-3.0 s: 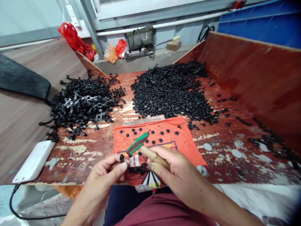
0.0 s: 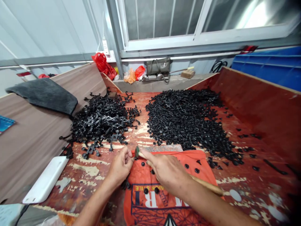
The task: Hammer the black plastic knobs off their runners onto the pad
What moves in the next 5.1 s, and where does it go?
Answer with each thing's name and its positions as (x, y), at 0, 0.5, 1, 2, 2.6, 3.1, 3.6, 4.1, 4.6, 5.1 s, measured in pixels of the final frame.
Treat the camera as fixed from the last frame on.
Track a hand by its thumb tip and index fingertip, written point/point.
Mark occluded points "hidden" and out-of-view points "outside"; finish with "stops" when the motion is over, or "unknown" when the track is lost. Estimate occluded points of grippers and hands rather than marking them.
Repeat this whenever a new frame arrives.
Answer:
green-headed hammer with wooden handle: (172, 171) (174, 173) (176, 175) outside (189, 212) (192, 214) (182, 203) (182, 191) (177, 187) (187, 196)
black plastic runner with knobs: (126, 175) (128, 174) (132, 183) (144, 206) (142, 210) (141, 211) (140, 207) (141, 191) stops
left hand: (134, 158)/(131, 158) (121, 157)/(119, 147) unknown
right hand: (151, 162)/(141, 148) (151, 163)/(141, 152) (158, 165)/(148, 152) (188, 225)/(172, 201) (174, 205)/(159, 182) (170, 200)/(156, 178) (173, 198)/(162, 184) (176, 188)/(165, 171) (169, 185)/(156, 164) (165, 184)/(153, 166)

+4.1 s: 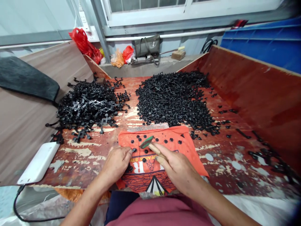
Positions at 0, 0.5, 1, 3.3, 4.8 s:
green-headed hammer with wooden handle: (164, 156) (158, 152) (167, 159) (150, 143) (157, 152)
black plastic runner with knobs: (129, 161) (130, 161) (130, 161) hidden (135, 165)
right hand: (159, 155)/(149, 143) (151, 152)/(141, 136) (150, 153)/(139, 140) (152, 147)/(147, 146) (151, 154)/(152, 161)

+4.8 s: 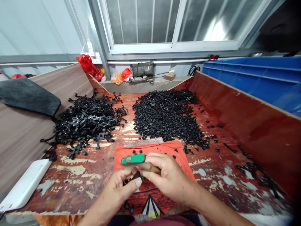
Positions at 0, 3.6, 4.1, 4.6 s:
green-headed hammer with wooden handle: (151, 168) (177, 119) (188, 128) (187, 126)
right hand: (146, 171)/(147, 177) (172, 120)/(173, 119) (173, 116)/(173, 115) (174, 116)/(174, 116)

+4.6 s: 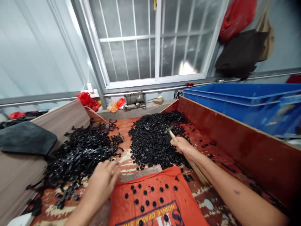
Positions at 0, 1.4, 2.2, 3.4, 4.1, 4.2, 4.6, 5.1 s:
green-headed hammer with wooden handle: (182, 149) (165, 191) (166, 222) (159, 199) (158, 204) (159, 200) (165, 187) (167, 195)
black plastic runner with knobs: hidden (147, 183) (132, 188) (119, 197) (119, 196) (119, 197) (119, 190) (127, 184)
right hand: (169, 140)/(169, 140) (168, 191)/(152, 188) (163, 211)/(147, 198) (156, 199)/(145, 190) (140, 196)/(130, 181) (141, 196)/(131, 182) (158, 183)/(151, 171) (163, 193)/(154, 181)

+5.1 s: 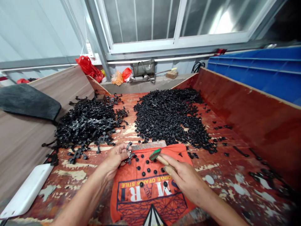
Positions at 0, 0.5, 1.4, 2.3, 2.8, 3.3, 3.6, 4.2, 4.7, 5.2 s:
green-headed hammer with wooden handle: (169, 168) (167, 167) (162, 165) (166, 163) (178, 173) (176, 175) (165, 165) (169, 171) (171, 169) (177, 181)
black plastic runner with knobs: (129, 154) (130, 154) (129, 154) (128, 156) (130, 157) (130, 158) (129, 158) (129, 160) (130, 160) (124, 158)
left hand: (133, 154)/(131, 150) (134, 154)/(131, 149) (134, 154)/(132, 151) (133, 156)/(131, 149) (138, 156)/(132, 151) (138, 156)/(131, 152) (138, 156)/(132, 152) (131, 154)/(130, 150) (135, 162)/(129, 158) (134, 161)/(127, 161)
right hand: (166, 165)/(157, 154) (163, 166)/(152, 156) (146, 156)/(137, 145) (159, 158)/(150, 147) (164, 165)/(154, 153) (160, 165)/(151, 153) (156, 162)/(147, 148) (148, 165)/(138, 153) (153, 162)/(144, 150) (162, 173)/(151, 161)

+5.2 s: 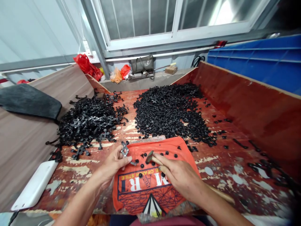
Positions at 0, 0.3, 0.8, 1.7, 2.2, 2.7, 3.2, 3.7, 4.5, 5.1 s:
green-headed hammer with wooden handle: (176, 173) (177, 174) (176, 173) (177, 172) (178, 173) (179, 172) (151, 162) (156, 171) (152, 162) (180, 173)
black plastic runner with knobs: (125, 153) (125, 152) (125, 151) (124, 152) (125, 152) (119, 153) (86, 176) (104, 164) (98, 167) (115, 154)
left hand: (134, 155)/(128, 155) (135, 153)/(129, 153) (137, 157)/(129, 152) (135, 156)/(127, 152) (137, 156)/(129, 151) (131, 154)/(123, 152) (97, 177)/(90, 176) (113, 167)/(100, 153) (111, 173)/(110, 178) (128, 159)/(129, 163)
right hand: (161, 166)/(151, 154) (161, 167)/(150, 156) (160, 166)/(150, 155) (161, 166)/(150, 154) (162, 166)/(152, 153) (162, 163)/(152, 154) (138, 162)/(138, 165) (147, 172)/(142, 172) (136, 162)/(137, 165) (167, 168)/(156, 162)

